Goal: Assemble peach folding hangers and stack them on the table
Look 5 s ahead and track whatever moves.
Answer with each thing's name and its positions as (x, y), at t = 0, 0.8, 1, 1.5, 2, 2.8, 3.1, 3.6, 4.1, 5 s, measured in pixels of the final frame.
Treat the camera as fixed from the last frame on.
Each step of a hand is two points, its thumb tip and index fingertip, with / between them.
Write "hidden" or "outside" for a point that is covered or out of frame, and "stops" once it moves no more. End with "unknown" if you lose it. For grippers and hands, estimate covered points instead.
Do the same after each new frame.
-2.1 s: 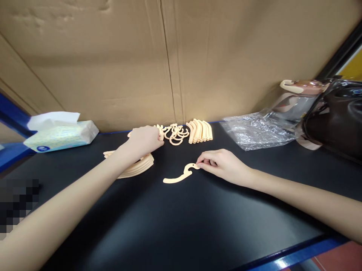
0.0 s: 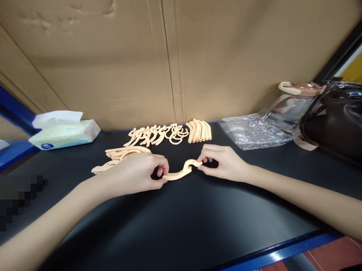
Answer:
peach short notched hanger end piece: (184, 173) (184, 173) (184, 173) (186, 172) (186, 172) (187, 172) (191, 166) (187, 161) (186, 163) (182, 163)
peach short notched hanger end piece: (184, 171) (183, 171) (184, 171) (186, 170) (186, 169) (187, 170) (190, 163) (187, 159) (186, 161) (182, 160)
peach plastic hanger hook: hidden hidden hidden hidden hidden (177, 133) (187, 173) (173, 185) (172, 190) (172, 190)
left hand: (161, 179)/(162, 178) (163, 177)/(160, 181) (166, 165)/(164, 162) (165, 143)/(161, 141) (173, 134)/(167, 136) (177, 138)/(170, 140) (175, 173)/(172, 178) (171, 181)/(164, 188) (180, 174)/(182, 170) (184, 179)/(190, 170)
right hand: (201, 167)/(197, 164) (200, 168)/(198, 164) (200, 168)/(198, 165) (201, 163)/(201, 161) (203, 161)/(202, 162) (203, 161)/(202, 163) (201, 166)/(196, 163) (201, 155)/(197, 155) (200, 158)/(196, 158) (207, 133)/(206, 128)

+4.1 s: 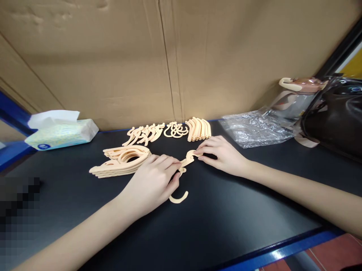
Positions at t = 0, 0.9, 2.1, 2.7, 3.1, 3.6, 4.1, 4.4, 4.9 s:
peach long curved hanger arm: (208, 129) (205, 128) (212, 127) (212, 115) (202, 161) (206, 166) (205, 166) (205, 167) (202, 168)
peach long curved hanger arm: (205, 129) (202, 128) (212, 124) (212, 113) (202, 157) (205, 163) (205, 163) (205, 163) (200, 164)
left hand: (179, 174)/(182, 169) (184, 178)/(190, 170) (180, 177)/(186, 171) (176, 171)/(182, 167) (170, 169)/(166, 178) (176, 178)/(163, 188) (171, 182)/(164, 188) (171, 183)/(162, 191) (176, 187)/(175, 191)
right hand: (200, 157)/(196, 156) (207, 131)/(205, 126) (206, 124)/(209, 118) (207, 115)/(209, 104) (207, 163)/(198, 152) (212, 168)/(203, 161) (210, 167)/(198, 160) (205, 168)/(199, 163) (200, 182)/(186, 170)

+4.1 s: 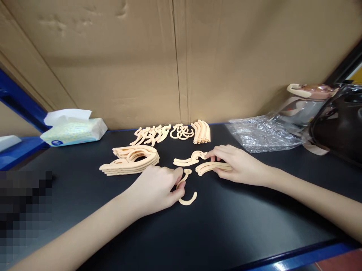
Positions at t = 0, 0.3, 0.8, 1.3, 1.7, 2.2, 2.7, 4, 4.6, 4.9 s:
peach plastic hanger hook: (181, 187) (181, 189) (188, 192) (189, 188) (193, 178) (200, 164) (202, 165) (214, 148) (212, 154) (210, 158)
peach long curved hanger arm: (215, 168) (216, 168) (214, 169) (211, 170) (211, 170) (211, 170) (211, 170) (217, 179) (181, 208) (181, 209)
peach long curved hanger arm: (214, 165) (215, 165) (205, 164) stops
left hand: (180, 182)/(173, 188) (179, 183)/(171, 190) (185, 187)/(183, 191) (193, 184)/(190, 187) (196, 182)/(191, 184) (193, 177)/(194, 161) (193, 180)/(195, 154) (195, 183)/(192, 184) (190, 180)/(196, 185) (190, 180)/(199, 183)
right hand: (218, 169)/(206, 162) (214, 170)/(207, 165) (210, 183)/(196, 171) (211, 185)/(201, 180) (209, 190)/(209, 188) (209, 190)/(212, 185) (209, 195)/(209, 189) (210, 163)/(211, 163) (208, 169)/(209, 169) (206, 172)/(208, 173)

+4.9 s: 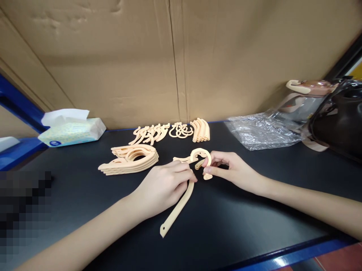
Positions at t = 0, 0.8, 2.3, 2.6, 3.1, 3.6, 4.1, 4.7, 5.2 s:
peach plastic hanger hook: (209, 156) (207, 157) (209, 156) (209, 155) (208, 155) (210, 154) (213, 150) (212, 151) (208, 152)
peach long curved hanger arm: (179, 207) (175, 198) (180, 189) (182, 188) (182, 189) (182, 191) (177, 186) stops
left hand: (189, 179)/(197, 181) (193, 186)/(197, 186) (193, 185)/(182, 189) (195, 186)/(184, 189) (195, 184)/(185, 188) (198, 190)/(187, 193) (191, 188)/(188, 192) stops
right hand: (204, 171)/(207, 172) (204, 171)/(204, 172) (205, 168)/(204, 166) (206, 168)/(203, 165) (205, 169)/(205, 167) (207, 170)/(206, 165) (208, 166)/(207, 161) (207, 167)/(209, 164) (206, 169)/(207, 167)

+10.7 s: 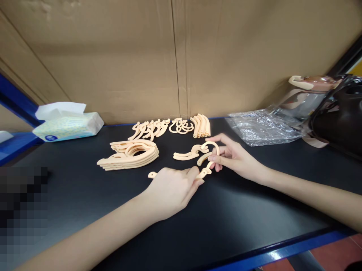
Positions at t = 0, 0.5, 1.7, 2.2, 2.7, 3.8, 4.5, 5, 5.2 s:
peach plastic hanger hook: (218, 149) (218, 149) (196, 152) (190, 149) (197, 152) (193, 148) (199, 151) (201, 152) (202, 155)
peach long curved hanger arm: (179, 181) (179, 181) (169, 198) (169, 196) (172, 201) (172, 198) (173, 201) (175, 201) (178, 202)
peach long curved hanger arm: (207, 155) (207, 155) (207, 156) (207, 155) (209, 157) (224, 162) (226, 166) (228, 166) (230, 168)
left hand: (199, 181)/(191, 184) (200, 180)/(191, 185) (196, 169)/(194, 173) (193, 166)/(194, 166) (198, 171)/(202, 171) (197, 165)/(203, 163) (205, 170)/(208, 169) (205, 176)/(210, 171) (205, 179)/(208, 179)
right hand: (209, 158)/(208, 144) (208, 159)/(208, 145) (211, 162)/(206, 161) (210, 163)/(204, 161) (211, 162)/(204, 161) (209, 165)/(209, 167) (208, 178)/(207, 172) (208, 176)/(210, 173) (211, 176)/(210, 175)

